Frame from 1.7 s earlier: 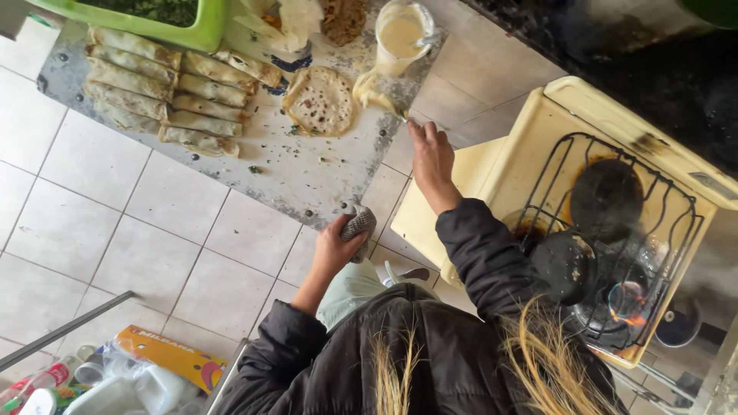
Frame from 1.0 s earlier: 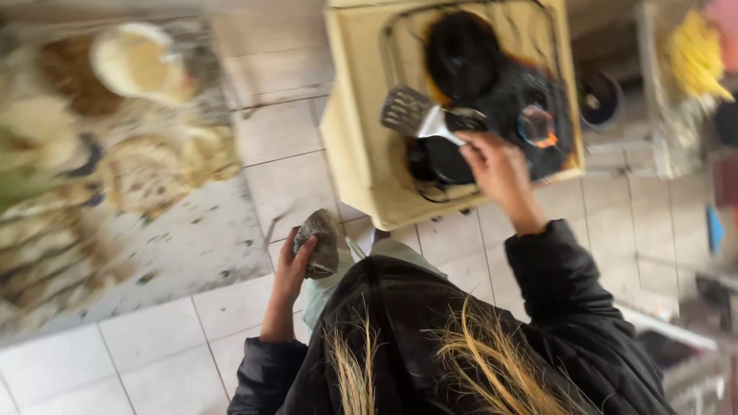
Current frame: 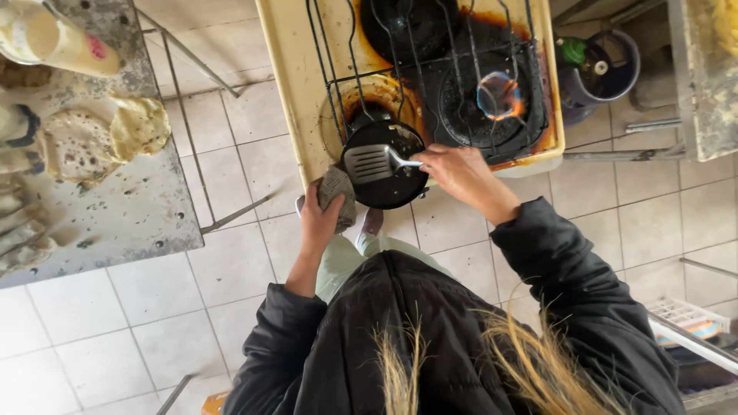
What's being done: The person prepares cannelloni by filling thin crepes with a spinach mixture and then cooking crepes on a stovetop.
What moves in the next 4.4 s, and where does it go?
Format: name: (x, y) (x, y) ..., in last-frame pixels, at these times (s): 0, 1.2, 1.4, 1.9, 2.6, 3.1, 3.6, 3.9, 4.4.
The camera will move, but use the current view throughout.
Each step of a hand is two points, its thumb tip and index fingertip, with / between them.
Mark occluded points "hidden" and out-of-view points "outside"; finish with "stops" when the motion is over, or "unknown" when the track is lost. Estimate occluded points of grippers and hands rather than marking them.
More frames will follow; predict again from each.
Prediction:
slotted metal spatula: (383, 163) (401, 148) (423, 157) (405, 141) (417, 124) (408, 76) (457, 47) outside outside
gray knitted cloth: (337, 194) (358, 205) (359, 202) (359, 210) (356, 209) (335, 187) (313, 109) (330, 58) outside
small black frying pan: (385, 165) (384, 159) (384, 156) (385, 161) (376, 152) (354, 119) (349, 54) outside outside
left hand: (343, 196)/(325, 180) (368, 202)/(364, 199) (366, 198)/(360, 194) (370, 202)/(370, 202) (362, 201)/(356, 194) (344, 184)/(322, 167) (321, 130)/(303, 106) (339, 40)/(330, 32) outside
right hand: (421, 171)/(416, 163) (435, 170)/(433, 170) (459, 172)/(458, 173) (444, 140)/(443, 144) (471, 139)/(465, 133) (463, 123)/(450, 96) (507, 87)/(496, 71) outside outside

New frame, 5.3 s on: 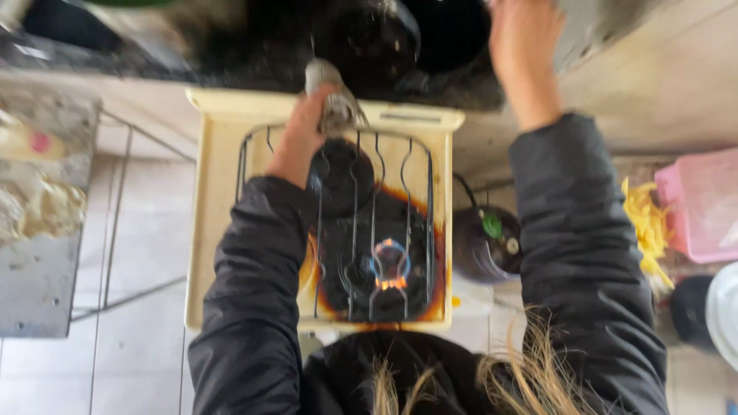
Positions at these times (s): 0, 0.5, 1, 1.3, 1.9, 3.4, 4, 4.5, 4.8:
slotted metal spatula: hidden hidden (395, 41) (390, 54) (392, 79) outside (426, 14) (333, 82) (216, 200)
gray knitted cloth: (332, 98) (318, 122) (335, 131) (326, 148) (304, 129) (328, 53) (338, 96) (199, 221) (114, 343)
small black frying pan: (367, 44) (357, 91) (373, 77) (368, 89) (348, 84) (363, 22) (362, 44) (198, 138) (102, 266)
left hand: (335, 87)/(338, 89) (317, 102)/(315, 98) (337, 116)/(342, 117) (328, 133)/(335, 132) (312, 119)/(304, 108) (327, 38)/(314, 31) (339, 77)/(345, 86) (198, 208)/(205, 204) (113, 334)/(114, 321)

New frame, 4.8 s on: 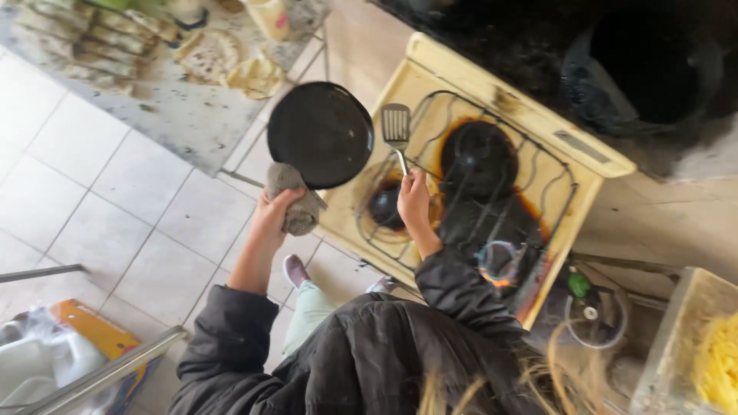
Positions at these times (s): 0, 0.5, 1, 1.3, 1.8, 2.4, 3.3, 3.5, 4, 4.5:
slotted metal spatula: (397, 134) (365, 139) (441, 225) stops
gray knitted cloth: (294, 198) (186, 222) (163, 207) (165, 201) (172, 199) (174, 195) (181, 206) stops
small black frying pan: (321, 135) (226, 174) (189, 161) (190, 159) (197, 157) (198, 153) (204, 165) stops
left hand: (299, 191)/(299, 182) (190, 215)/(195, 204) (165, 199)/(168, 191) (166, 192)/(166, 185) (173, 191)/(179, 192) (174, 186)/(178, 186) (181, 192)/(182, 190) (181, 191)/(183, 191) (184, 193)/(188, 194) (186, 194)/(188, 192)
right hand: (406, 176)/(410, 173) (355, 170)/(366, 163) (283, 96)/(291, 105) outside outside outside outside outside outside outside

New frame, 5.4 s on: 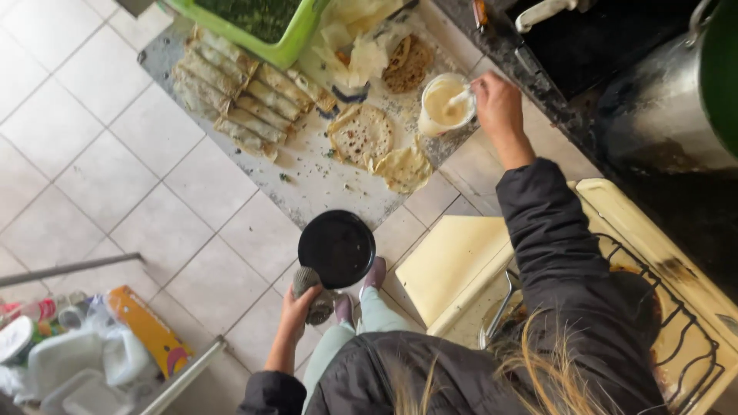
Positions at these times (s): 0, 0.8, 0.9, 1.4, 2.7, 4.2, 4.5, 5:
gray knitted cloth: (311, 295) (299, 301) (297, 302) (279, 328) outside outside outside outside
small black frying pan: (337, 249) (333, 245) (332, 243) (345, 253) (552, 384) outside outside outside
plastic cup of batter: (445, 104) (428, 112) (423, 116) (388, 242) outside outside outside outside
metal spoon: (461, 98) (458, 95) (453, 102) (442, 208) outside outside outside outside
left hand: (315, 283)/(312, 275) (304, 293)/(304, 283) (298, 294)/(299, 283) (283, 320)/(289, 302) outside/(506, 414) outside outside outside
right hand: (475, 83)/(479, 84) (449, 92)/(456, 91) (446, 97)/(452, 96) (435, 197)/(449, 206) outside outside outside outside

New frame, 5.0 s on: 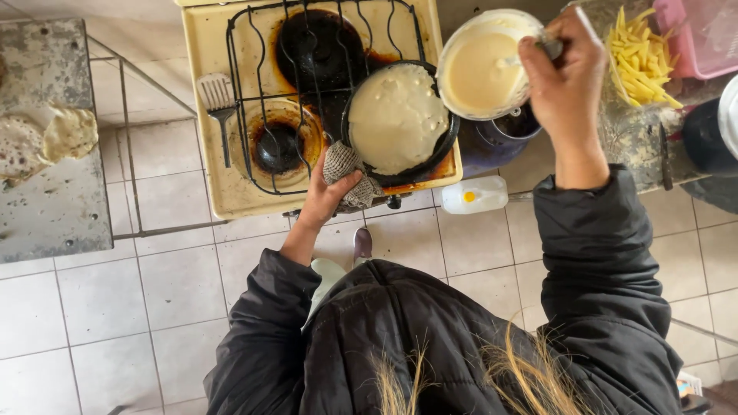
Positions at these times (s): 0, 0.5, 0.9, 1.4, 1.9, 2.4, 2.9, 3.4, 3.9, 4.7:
gray knitted cloth: (348, 176) (351, 179) (354, 181) (358, 172) (367, 153) (341, 161) (378, 216) (485, 323) outside outside
small black frying pan: (399, 121) (393, 124) (386, 136) (375, 138) (388, 129) (395, 123) (395, 123) (395, 123) hidden hidden
plastic cup of batter: (490, 66) (467, 71) (455, 64) (454, 67) (456, 70) (439, 79) (424, 176) (546, 330) outside outside
metal spoon: (528, 55) (501, 59) (489, 58) (482, 64) (484, 66) (466, 73) (447, 191) (544, 349) outside outside
left hand: (357, 175)/(348, 151) (359, 174)/(349, 156) (358, 168)/(349, 155) (361, 161)/(350, 153) (376, 163)/(355, 147) (354, 163)/(338, 141) (390, 196)/(387, 195) (518, 316)/(501, 317) outside outside
right hand: (526, 39)/(544, 59) (493, 45)/(517, 58) (483, 41)/(498, 54) (478, 47)/(492, 57) (479, 53)/(490, 63) (457, 64)/(469, 69) (450, 182)/(456, 181) (568, 365)/(560, 373) outside outside

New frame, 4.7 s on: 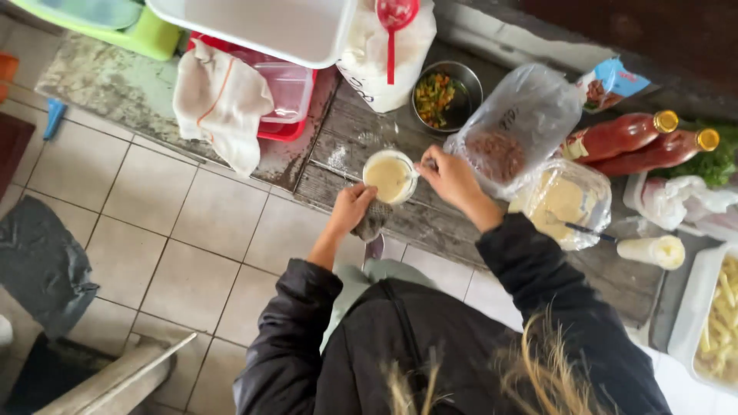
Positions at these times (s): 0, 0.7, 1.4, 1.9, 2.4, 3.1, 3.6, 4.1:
gray knitted cloth: (370, 219) (334, 82) hidden hidden hidden hidden hidden hidden
plastic cup of batter: (389, 178) (377, 150) stops
metal spoon: (415, 173) (386, 131) stops
red plastic scoop: (394, 18) outside outside outside outside (383, 115) (423, 29) (391, 16)
left hand: (373, 184)/(372, 190) (349, 89)/(347, 63) (371, 79)/(384, 52) (370, 79)/(381, 53) (373, 79)/(384, 52) (367, 74)/(380, 49) (366, 70)/(377, 41) (373, 50)/(372, 27)
right hand: (416, 160)/(424, 156) (420, 46)/(419, 51) (429, 37)/(429, 24) (415, 59)/(414, 41) (440, 40)/(437, 47) (411, 179)/(412, 160) (443, 106)/(442, 100) (398, 79)/(402, 75)

